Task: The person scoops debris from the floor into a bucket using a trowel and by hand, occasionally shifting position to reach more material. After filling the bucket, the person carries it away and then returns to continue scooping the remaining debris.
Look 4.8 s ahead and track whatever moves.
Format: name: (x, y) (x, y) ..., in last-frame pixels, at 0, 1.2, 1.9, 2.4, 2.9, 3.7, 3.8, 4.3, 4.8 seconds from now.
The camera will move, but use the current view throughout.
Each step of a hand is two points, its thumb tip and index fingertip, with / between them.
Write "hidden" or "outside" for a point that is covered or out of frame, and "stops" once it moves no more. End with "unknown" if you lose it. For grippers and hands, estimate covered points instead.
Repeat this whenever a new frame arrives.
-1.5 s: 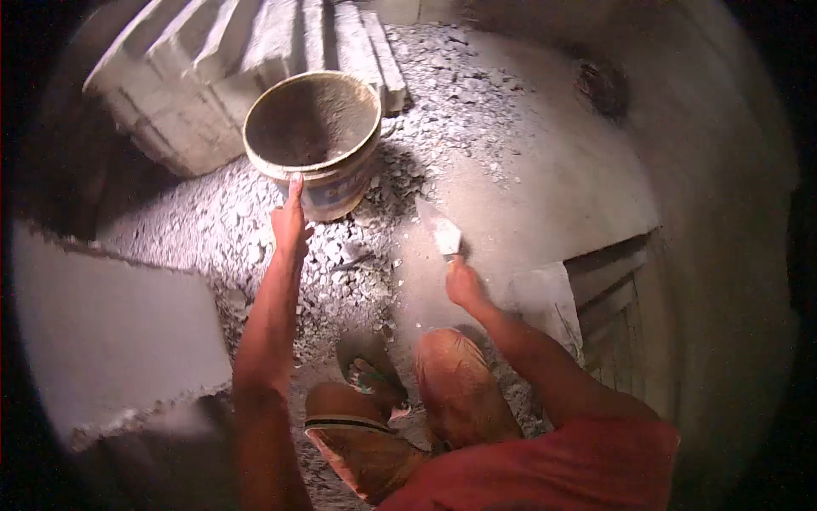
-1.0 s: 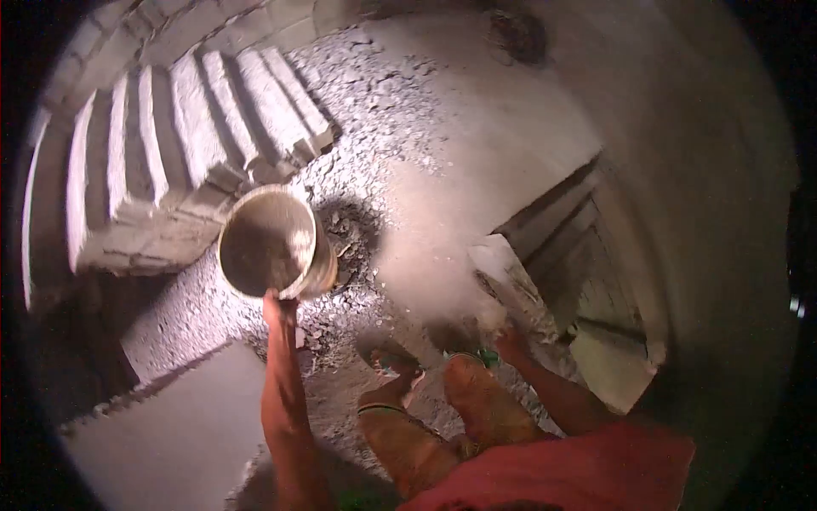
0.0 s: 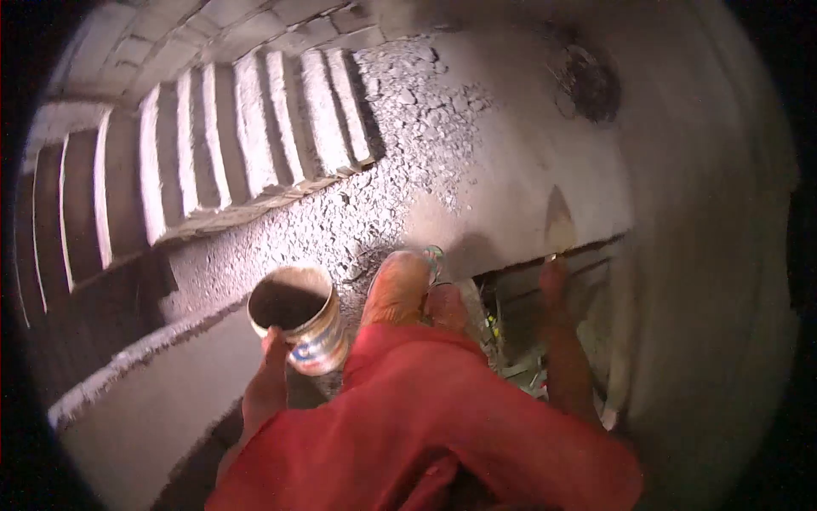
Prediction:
dirty plastic bucket: (299, 317) (455, 211) (546, 251) (541, 250) (533, 249) (530, 246) (526, 243) (492, 229) (462, 200)
pointed metal trowel: (558, 227) (552, 39) (513, 148) (483, 208) (424, 175) (451, 186) (502, 193) (436, 139) (457, 137)
left hand: (276, 319)/(282, 326) (470, 235)/(470, 253) (574, 263)/(579, 267) (570, 261)/(565, 261) (563, 266)/(558, 276) (557, 264)/(552, 275) (551, 263)/(546, 273) (509, 254)/(503, 270) (458, 239)/(454, 241)
right hand: (544, 261)/(542, 259) (568, 43)/(572, 48) (518, 139)/(514, 136) (484, 192)/(480, 188) (440, 167)/(438, 165) (462, 169)/(458, 167) (489, 172)/(485, 172) (442, 123)/(438, 120) (457, 120)/(454, 117)

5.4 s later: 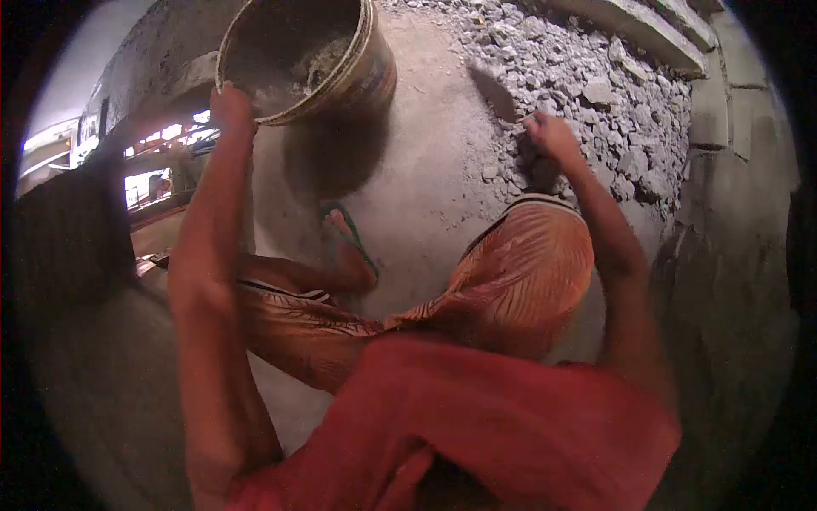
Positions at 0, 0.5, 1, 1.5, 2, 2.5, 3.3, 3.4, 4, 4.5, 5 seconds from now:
dirty plastic bucket: (309, 59) (332, 92) (313, 51) (315, 52) (314, 52) (313, 50) (302, 42) (303, 39) (307, 38) (307, 36) (312, 32)
pointed metal trowel: (495, 96) (479, 199) (615, 215) (627, 236) (604, 141) (626, 84) (596, 109) (608, 168) (544, 159) (568, 273) (542, 255)
pile of gray concrete rubble: (594, 109) (594, 109) (594, 109) (594, 109) (572, 113) (564, 97) (549, 107) (549, 107) (530, 88) (541, 86) (541, 86)
left hand: (233, 78)/(227, 80) (243, 85)/(238, 84) (249, 78)/(247, 77) (255, 73)/(261, 69) (240, 83)/(240, 87) (232, 59)/(234, 68) (239, 37)/(244, 42) (234, 38)/(245, 44) (236, 40)/(241, 42) (238, 37)/(251, 37) (239, 36)/(248, 41)
right hand: (516, 127)/(525, 125) (523, 198)/(528, 192) (602, 249)/(599, 248) (611, 227)/(609, 230) (587, 154)/(586, 159) (598, 125)/(600, 125) (563, 132)/(564, 135) (564, 177)/(570, 180) (484, 131)/(499, 135) (546, 228)/(560, 232) (501, 239)/(506, 241)

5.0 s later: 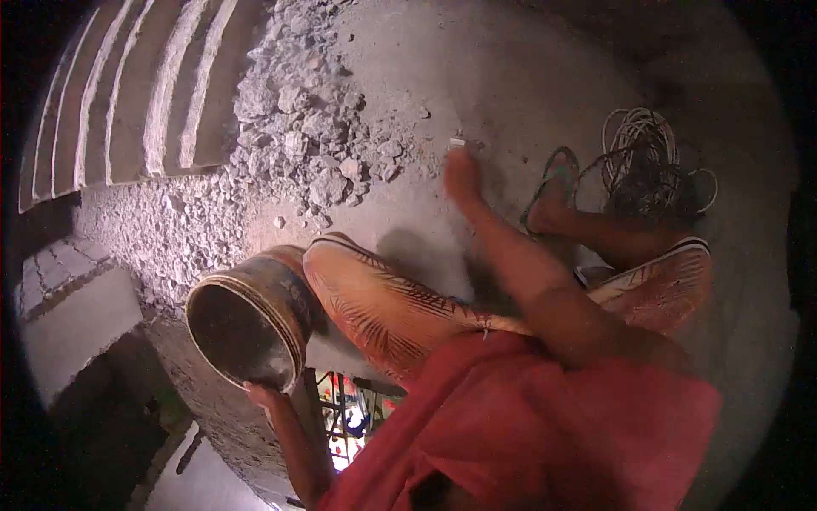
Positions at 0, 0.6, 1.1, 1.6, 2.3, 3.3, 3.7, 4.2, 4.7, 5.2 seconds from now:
dirty plastic bucket: (253, 319) (255, 322) (255, 323) (257, 319) (233, 305) (222, 282) (222, 287) (219, 284) (223, 290) (222, 292)
pointed metal trowel: (465, 112) (465, 134) (434, 163) (346, 95) outside outside outside outside outside (294, 23)
pile of gray concrete rubble: (306, 128) (306, 128) (306, 128) (306, 128) (306, 128) (291, 88) (289, 85) (289, 92) (289, 92) (288, 105)
left hand: (243, 377)/(251, 370) (245, 377)/(249, 371) (245, 378)/(250, 370) (246, 378)/(252, 374) (191, 358)/(202, 353) (162, 326)/(177, 324) (171, 338)/(181, 333) (168, 334)/(178, 331) (179, 344)/(189, 337) (174, 343)/(186, 338)
right hand: (448, 158)/(453, 151) (418, 170)/(420, 171) (375, 203)/(381, 198) (341, 142)/(351, 141) outside (386, 15)/(388, 10) (372, 5)/outside outside outside (330, 9)/(332, 3)

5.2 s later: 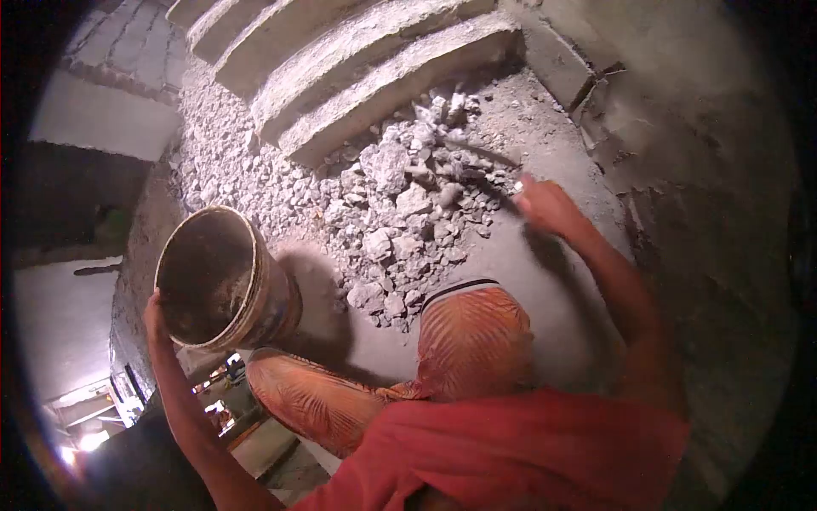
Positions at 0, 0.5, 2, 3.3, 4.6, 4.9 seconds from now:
dirty plastic bucket: (223, 281) (227, 300) (223, 294) (226, 285) (249, 274) (251, 269)
pointed metal trowel: (486, 156) (503, 153) (610, 236) (524, 84) (495, 228) (477, 213)
pile of gray concrete rubble: (408, 198) (414, 196) (420, 186) (420, 186) (416, 194) (416, 198)
left hand: (155, 285)/(168, 283) (163, 309)/(176, 304) (158, 291)/(168, 289) (156, 283)/(167, 284) (179, 282)/(173, 269) (186, 269)/(178, 253)
right hand: (524, 186)/(533, 176) (526, 183)/(532, 179) (583, 268)/(589, 264) (531, 115)/(535, 113) (502, 247)/(504, 247) (483, 225)/(490, 230)

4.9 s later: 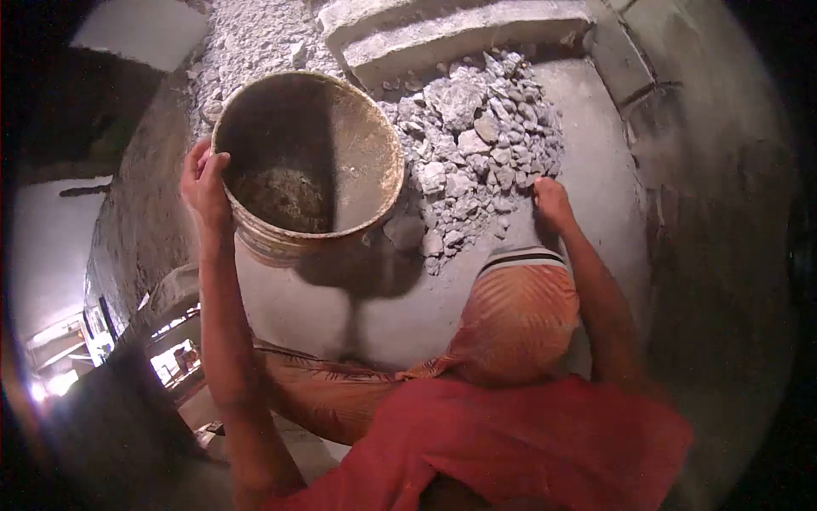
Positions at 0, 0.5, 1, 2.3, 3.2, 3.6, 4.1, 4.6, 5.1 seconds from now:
dirty plastic bucket: (306, 166) (273, 197) (246, 225) (261, 215) (268, 182) (264, 174) (263, 177) (252, 174) (259, 177)
pointed metal trowel: (532, 169) (436, 130) (508, 285) (422, 135) (492, 169) (495, 186) (406, 106) (606, 202) (489, 135)
pile of gray concrete rubble: (475, 141) (425, 170) (377, 219) (435, 180) (471, 132) (474, 131) (476, 123) (467, 136) (454, 127)
left hand: (223, 151)/(213, 135) (238, 157)/(222, 130) (184, 204)/(180, 175) (195, 185)/(188, 162) (187, 180)/(188, 154) (187, 162)/(189, 140) (190, 156)/(186, 135) (168, 184)/(180, 155) (176, 187)/(179, 160)
right hand: (537, 181)/(540, 187) (470, 168)/(485, 172) (530, 313)/(536, 308) (441, 179)/(465, 183) (484, 184)/(484, 191) (496, 188)/(500, 196) (442, 165)/(445, 159) (601, 223)/(601, 221) (494, 139)/(501, 149)

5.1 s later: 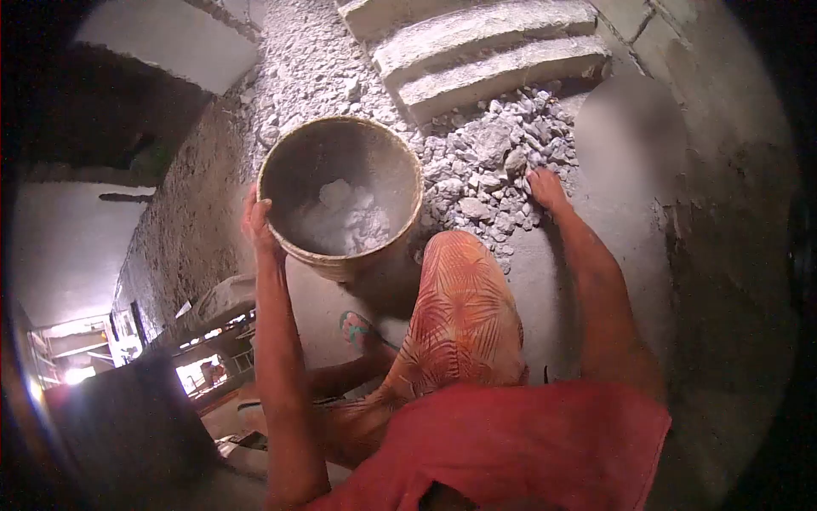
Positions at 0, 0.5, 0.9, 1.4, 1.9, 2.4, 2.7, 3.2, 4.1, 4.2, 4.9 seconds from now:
dirty plastic bucket: (340, 197) (338, 195) (352, 198) (322, 208) (338, 200) (356, 195) (362, 195) (341, 198) stops
pointed metal trowel: (525, 166) (537, 176) (381, 150) (611, 183) (523, 169) (502, 125) (426, 127) (526, 214) (509, 157) (494, 137) (584, 168)
pile of gray concrete rubble: (495, 160) (491, 165) (499, 164) (499, 164) (487, 163) (495, 163) (510, 151) (497, 167) (494, 156) (491, 159) (496, 171)
left hand: (264, 198)/(264, 175) (273, 188)/(263, 172) (283, 173)/(274, 157) (250, 224)/(256, 200) (265, 203)/(265, 180) (289, 173)/(279, 156) (295, 174)/(286, 156) (269, 200)/(269, 179) (273, 185)/(270, 168) (275, 185)/(270, 169) (265, 198)/(266, 179)
right hand: (530, 169)/(535, 178) (544, 181)/(548, 182) (444, 178)/(450, 160) (620, 202)/(621, 204) (526, 170)/(530, 172) (522, 154)/(530, 156) (480, 173)/(485, 162) (522, 230)/(524, 230) (526, 180)/(533, 190) (511, 169)/(519, 176) (596, 184)/(601, 186)

